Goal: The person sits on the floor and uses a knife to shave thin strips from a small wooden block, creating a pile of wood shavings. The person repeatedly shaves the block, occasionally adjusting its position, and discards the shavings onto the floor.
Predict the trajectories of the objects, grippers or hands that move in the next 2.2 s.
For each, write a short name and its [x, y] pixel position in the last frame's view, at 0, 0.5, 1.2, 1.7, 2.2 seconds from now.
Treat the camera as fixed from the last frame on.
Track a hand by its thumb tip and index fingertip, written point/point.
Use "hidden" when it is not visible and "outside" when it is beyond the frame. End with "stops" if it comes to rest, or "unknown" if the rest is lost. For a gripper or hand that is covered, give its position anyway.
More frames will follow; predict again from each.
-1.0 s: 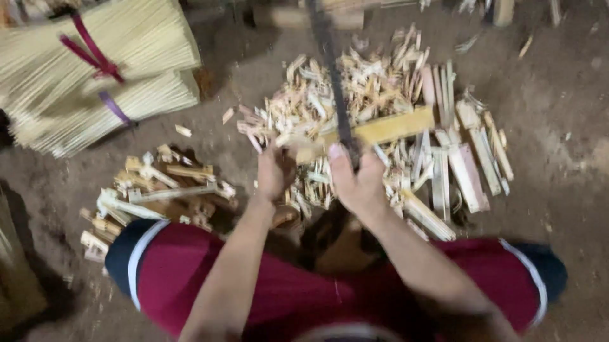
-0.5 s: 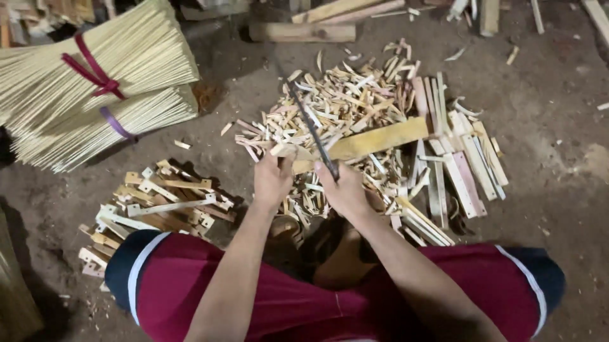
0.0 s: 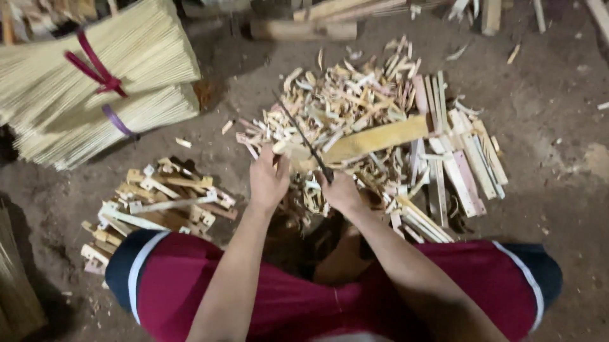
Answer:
left hand: [284, 156]/[281, 154] [296, 159]/[289, 159] [290, 161]/[283, 166] [286, 160]/[278, 162] [290, 161]/[287, 151]

